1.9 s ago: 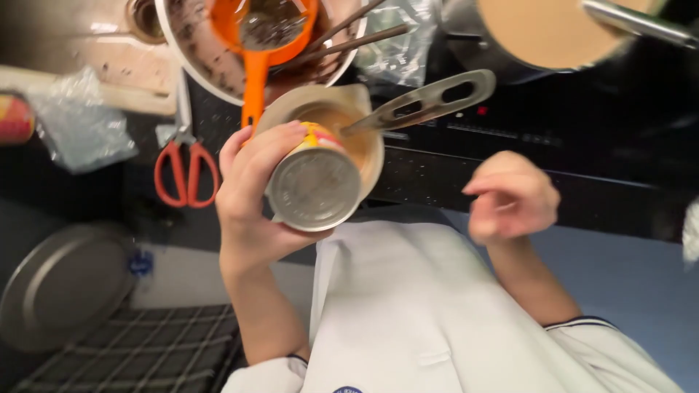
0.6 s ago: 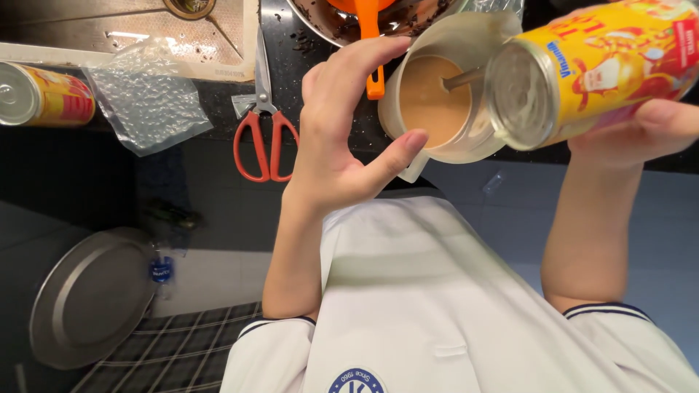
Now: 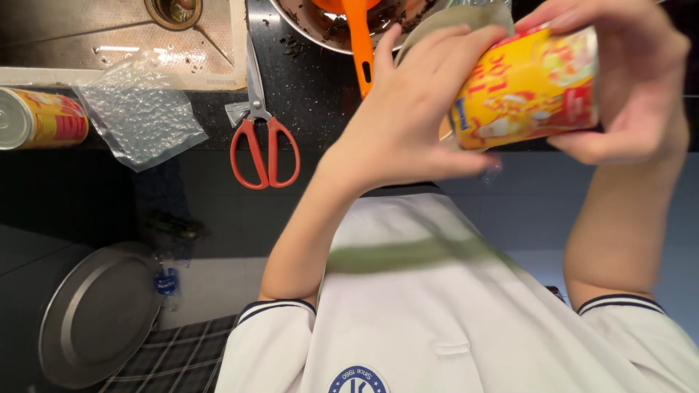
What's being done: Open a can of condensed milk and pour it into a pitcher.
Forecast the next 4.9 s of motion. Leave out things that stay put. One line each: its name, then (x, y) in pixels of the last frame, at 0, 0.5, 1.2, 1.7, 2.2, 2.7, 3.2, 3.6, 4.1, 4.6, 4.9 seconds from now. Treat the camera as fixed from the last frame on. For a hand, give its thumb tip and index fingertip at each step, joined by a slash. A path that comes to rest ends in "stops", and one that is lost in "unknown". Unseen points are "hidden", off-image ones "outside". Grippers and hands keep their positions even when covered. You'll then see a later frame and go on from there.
yellow condensed milk can: (524, 90) (515, 54) (512, 39) (492, 60) (480, 59) (474, 64) (465, 69) (459, 70) (457, 75) (446, 68) (446, 66)
steel ladle with slotted handle: (628, 0) (628, 0) (628, 0) (628, 0) (628, 0) (628, 0) (628, 0) (628, 0) (628, 0) (613, 33) (618, 42)
left hand: (497, 171)/(497, 28) (521, 107)/(461, 10) (458, 62)/(450, 13) (522, 95)/outside (512, 85)/(472, 7) (497, 93)/(460, 13) (473, 112)/(452, 23) (470, 114)/(446, 26) (472, 118)/(452, 35) (467, 107)/(438, 40) (469, 99)/(438, 31)
right hand: (546, 130)/(567, 17) (537, 79)/outside (554, 26)/outside (518, 58)/outside (526, 105)/(551, 8) (501, 70)/(513, 19) (472, 89)/(503, 26) (468, 96)/(493, 32) (502, 96)/(519, 53) (535, 35)/(524, 55) (539, 39)/(526, 61)

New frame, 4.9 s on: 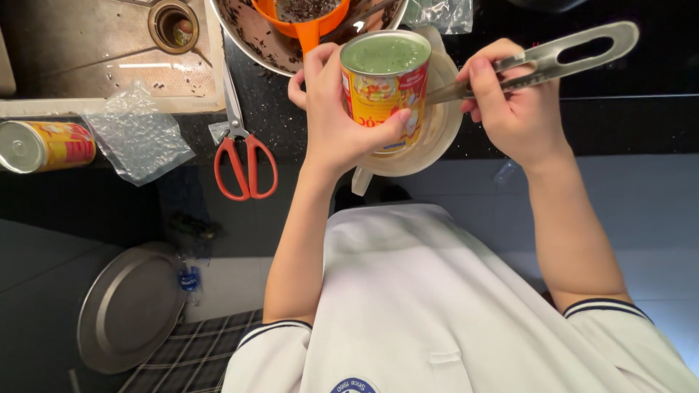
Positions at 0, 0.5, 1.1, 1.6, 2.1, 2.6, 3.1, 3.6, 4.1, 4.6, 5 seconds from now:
yellow condensed milk can: (384, 90) (385, 89) (387, 90) (389, 90) (391, 90) (388, 90) (387, 86) (392, 95) (389, 94) (382, 103) (376, 103)
steel ladle with slotted handle: (526, 68) (517, 83) (529, 86) (526, 92) (518, 122) stops
left hand: (408, 119)/(374, 57) (411, 120)/(377, 55) (412, 119)/(377, 56) (410, 121)/(375, 51) (416, 118)/(376, 49) (415, 114)/(380, 54) (414, 114)/(376, 52) (410, 144)/(377, 60) (410, 138)/(365, 63) (419, 161)/(347, 59) (425, 175)/(347, 56)
right hand: (472, 60)/(466, 80) (465, 73)/(460, 87) (476, 72)/(470, 89) (475, 75)/(471, 87) (535, 131)/(540, 131) (514, 152)/(506, 169) (478, 166)/(485, 167) (373, 139)/(401, 45) (368, 130)/(399, 49) (363, 127)/(389, 56) (358, 129)/(382, 63)

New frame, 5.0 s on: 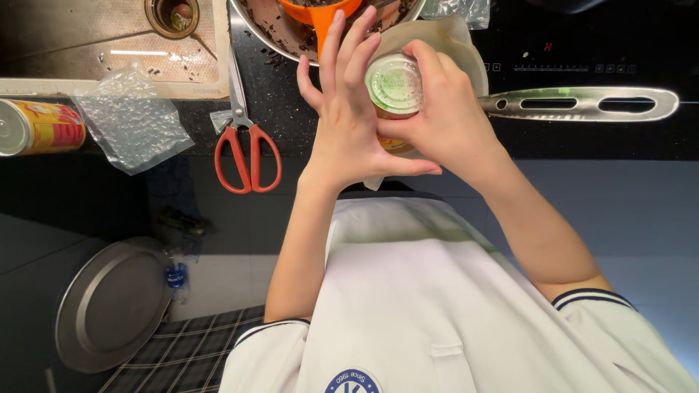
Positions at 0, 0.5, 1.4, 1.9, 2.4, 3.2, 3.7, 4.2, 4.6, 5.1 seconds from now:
yellow condensed milk can: (394, 94) (395, 96) (396, 96) (425, 86) (442, 79) (417, 64) (411, 65) (412, 73) (416, 72) (418, 70)
left hand: (444, 170)/(374, 39) (440, 172)/(377, 34) (432, 161)/(372, 37) (358, 136)/(355, 29) (449, 133)/(419, 20) (455, 77)/(412, 24) (449, 69)/(404, 16) (449, 72)/(407, 25) (454, 69)/(402, 23) (454, 75)/(398, 31)
right hand: (373, 121)/(403, 52) (372, 125)/(408, 54) (376, 121)/(408, 52) (405, 108)/(450, 37) (432, 88)/(450, 35) (483, 77)/(486, 10) (436, 110)/(450, 19) (458, 82)/(450, 25) (452, 80)/(459, 21) (449, 79)/(471, 14)

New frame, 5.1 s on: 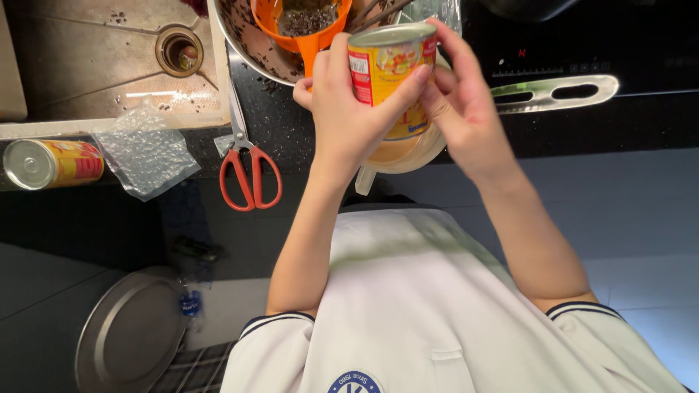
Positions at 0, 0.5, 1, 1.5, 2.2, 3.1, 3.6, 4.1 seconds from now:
steel ladle with slotted handle: (522, 96) (522, 96) (522, 96) (522, 96) (522, 96) (544, 158) (522, 135) (543, 139)
left hand: (425, 82)/(373, 49) (417, 91)/(371, 57) (417, 91)/(369, 58) (421, 92)/(370, 55) stops
right hand: (421, 86)/(435, 29) (414, 98)/(429, 39) (413, 98)/(426, 43) (417, 96)/(429, 49) (508, 112)/(516, 82) (516, 140)/(498, 134) (490, 118)/(471, 127) (523, 121)/(499, 136)

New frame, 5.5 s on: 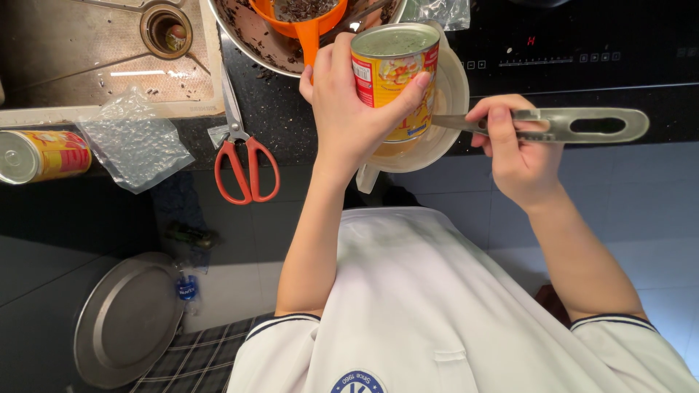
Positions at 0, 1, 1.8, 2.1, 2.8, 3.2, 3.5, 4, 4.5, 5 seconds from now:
yellow condensed milk can: (394, 81) (395, 82) (395, 82) (396, 82) (400, 82) (398, 80) (398, 81) (405, 82) (415, 73) (426, 61)
steel ladle with slotted handle: (535, 124) (515, 157) (548, 136) (517, 159) (518, 128) (524, 133) stops
left hand: (425, 86)/(369, 41) (426, 87)/(368, 40) (427, 86)/(369, 41) (427, 87)/(372, 47) (431, 90)/(368, 41) (429, 88)/(370, 45) (429, 89)/(370, 34) (430, 101)/(376, 35) (436, 99)/(366, 27) (344, 97)/(323, 55)
right hand: (496, 107)/(476, 117) (470, 141)/(466, 135) (512, 122)/(494, 124) (475, 150)/(472, 138) (466, 153)/(493, 108) (559, 114)/(530, 126) (509, 40)/(498, 22) (417, 108)/(396, 44) (430, 69)/(407, 33) (454, 29)/(423, 33)

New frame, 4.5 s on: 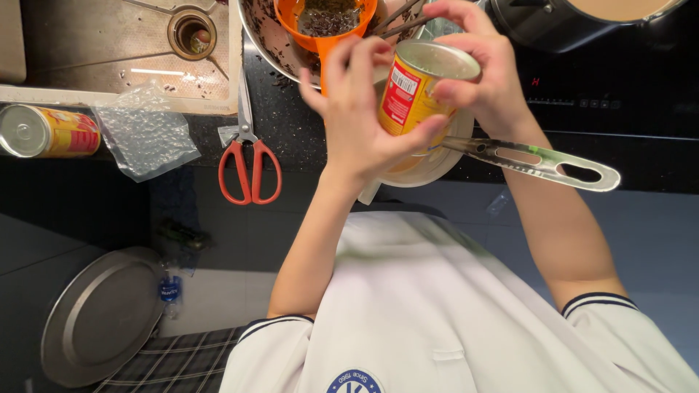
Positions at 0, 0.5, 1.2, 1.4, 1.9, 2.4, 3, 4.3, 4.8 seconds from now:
yellow condensed milk can: (426, 96) (437, 86) (430, 99) (426, 98) (429, 95) (406, 93) (415, 111) (452, 121) (436, 129)
left hand: (443, 122)/(384, 49) (357, 109)/(341, 69) (365, 80)/(366, 55) (376, 88)/(376, 61) (447, 140)/(406, 46) (437, 129)/(369, 54) (408, 208)/(358, 71) (411, 194)/(350, 67) (412, 190)/(352, 66)
right hand: (440, 94)/(421, 59) (465, 59)/(436, 61) (450, 94)/(432, 62) (435, 106)/(426, 60) (471, 119)/(433, 56) (452, 202)/(512, 142) (386, 135)/(443, 77) (448, 128)/(493, 91) (425, 138)/(467, 105)

